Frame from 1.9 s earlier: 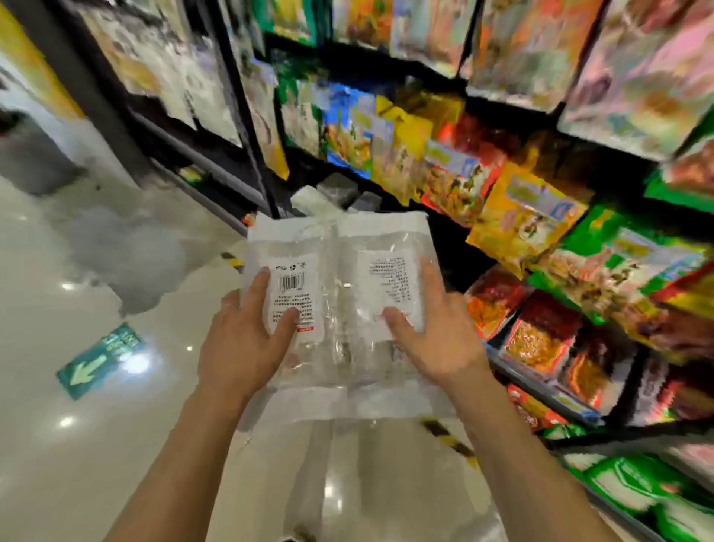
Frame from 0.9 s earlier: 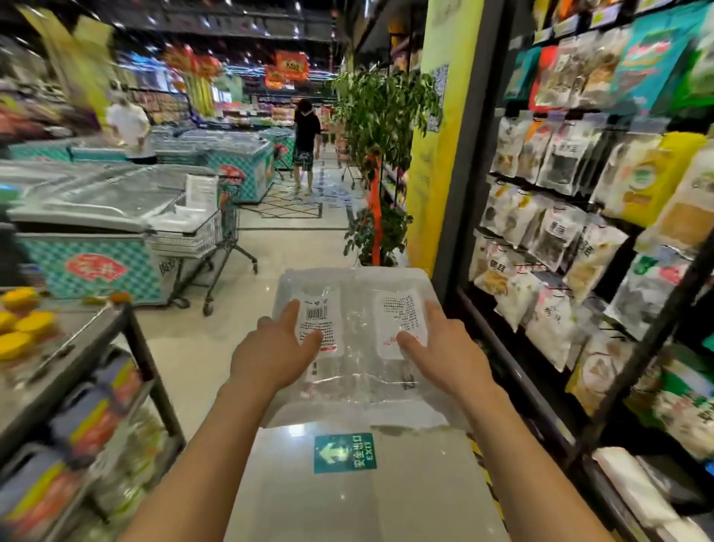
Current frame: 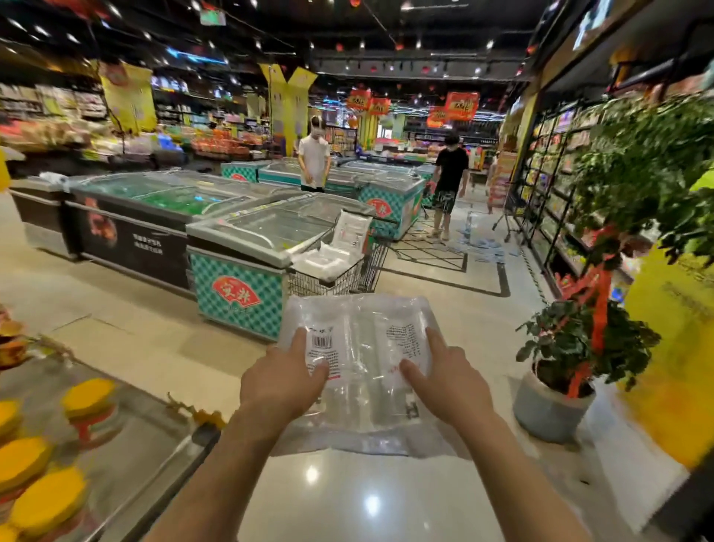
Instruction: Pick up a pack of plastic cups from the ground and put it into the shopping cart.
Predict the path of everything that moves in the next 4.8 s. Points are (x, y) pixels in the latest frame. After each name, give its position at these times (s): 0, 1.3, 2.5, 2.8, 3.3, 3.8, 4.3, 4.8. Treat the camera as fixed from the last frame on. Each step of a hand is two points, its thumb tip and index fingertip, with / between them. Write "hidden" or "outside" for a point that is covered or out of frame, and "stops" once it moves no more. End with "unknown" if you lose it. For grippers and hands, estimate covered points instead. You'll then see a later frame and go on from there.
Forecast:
clear pack of plastic cups: (363, 372) (363, 215) (351, 204) (349, 205) (348, 218) (347, 227) (351, 213) (351, 213)
left hand: (327, 353)/(302, 318) (350, 213)/(339, 205) (343, 214)/(331, 212) (337, 230)/(328, 228) (336, 247)/(325, 246) (337, 247)/(325, 248) (331, 228)/(320, 226) (320, 205)/(308, 198)
right hand: (402, 355)/(428, 321) (374, 216)/(381, 208) (357, 200)/(355, 194) (355, 206)/(351, 200) (353, 219)/(348, 213) (351, 226)/(346, 220) (339, 209)/(334, 204) (325, 197)/(313, 191)

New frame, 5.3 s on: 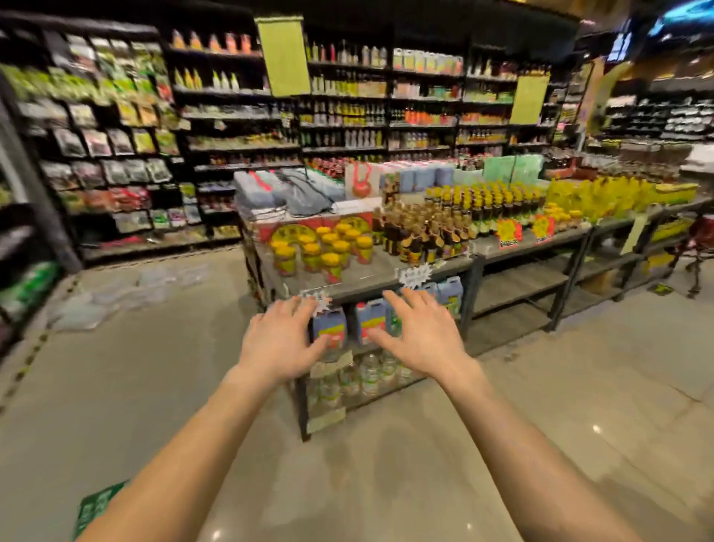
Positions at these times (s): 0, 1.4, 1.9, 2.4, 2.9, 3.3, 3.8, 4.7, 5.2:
clear pack of plastic cups: hidden (150, 294) (150, 294) (150, 294) (150, 294) (150, 294) (150, 294) (149, 292) (134, 232)
left hand: (331, 334)/(315, 298) (135, 201)/(123, 189) (124, 193)/(116, 184) (120, 182)/(111, 178) (106, 187)/(102, 187) (115, 197)/(112, 201) (127, 236)/(123, 239) (138, 289)/(131, 288) (124, 230)/(115, 227)
right hand: (368, 327)/(385, 288) (155, 192)/(163, 185) (145, 189)/(150, 181) (136, 180)/(141, 176) (125, 185)/(129, 181) (130, 200)/(136, 198) (142, 235)/(149, 236) (156, 286)/(162, 282) (142, 227)/(149, 223)

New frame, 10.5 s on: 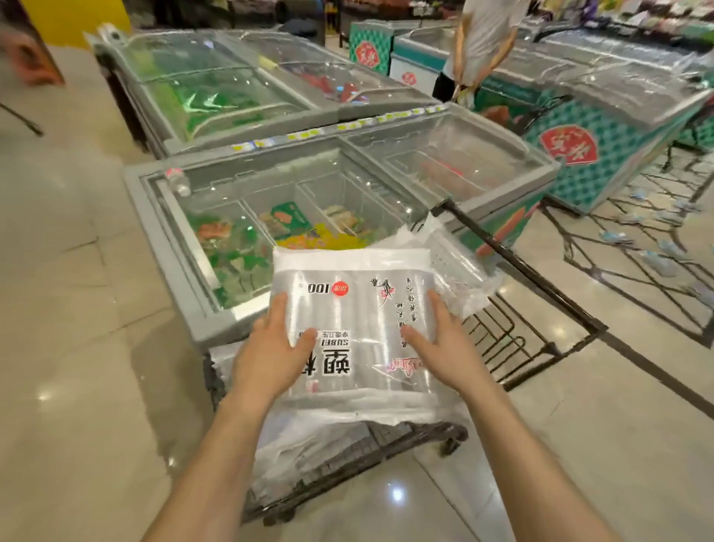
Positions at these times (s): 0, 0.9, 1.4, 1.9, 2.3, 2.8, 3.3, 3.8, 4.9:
clear pack of plastic cups: (354, 333) (296, 349) (304, 362) (304, 362) hidden hidden hidden hidden hidden
left hand: (311, 325)/(283, 284) (271, 367)/(240, 350) (258, 300)/(219, 278) outside unknown
right hand: (401, 323)/(431, 286) (322, 343)/(334, 313) (300, 268)/(301, 238) (45, 274)/outside unknown

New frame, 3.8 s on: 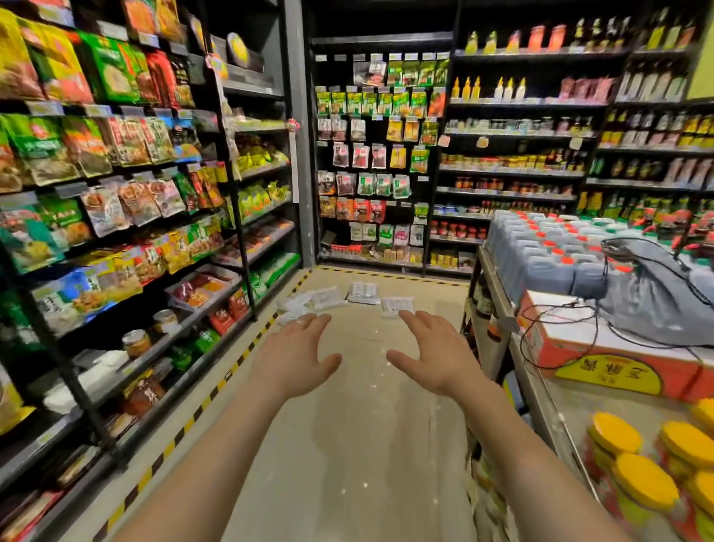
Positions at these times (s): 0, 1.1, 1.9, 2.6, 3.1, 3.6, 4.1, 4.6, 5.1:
clear pack of plastic cups: (397, 306) (397, 306) (397, 306) (397, 306) (397, 306) (399, 301) (404, 230) (414, 177) (426, 169)
left hand: (341, 350)/(330, 306) (373, 213)/(369, 200) (388, 206)/(387, 201) (399, 244)/(395, 242) (390, 290)/(386, 288) (392, 299)/(385, 296) (398, 229)/(392, 223) (406, 175)/(401, 170) (421, 165)/(423, 160)
right hand: (388, 348)/(402, 305) (389, 211)/(397, 201) (400, 207)/(407, 203) (411, 243)/(416, 243) (408, 289)/(413, 289) (408, 299)/(414, 296) (413, 230)/(420, 226) (422, 174)/(431, 171) (433, 166)/(445, 163)

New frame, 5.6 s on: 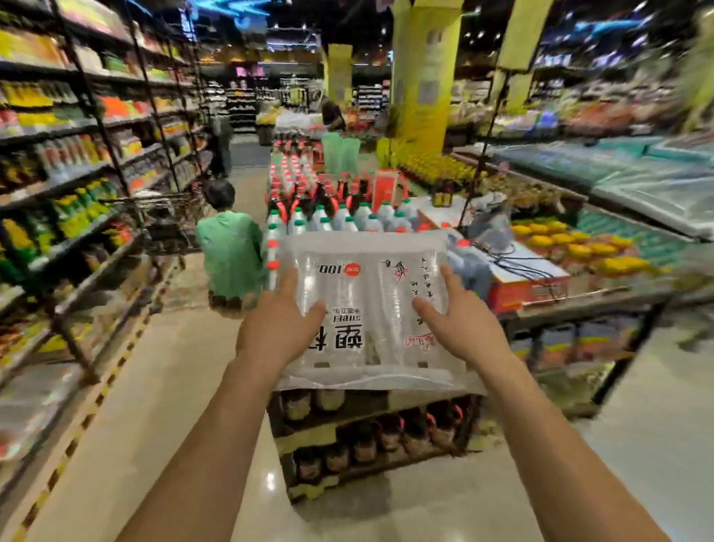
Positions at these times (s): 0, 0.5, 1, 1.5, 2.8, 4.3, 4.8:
clear pack of plastic cups: (368, 310) (687, 302) outside outside outside outside outside
left hand: (322, 296)/(290, 253) (653, 276)/(619, 242) outside outside outside outside outside
right hand: (415, 295)/(445, 254) outside outside outside outside outside outside

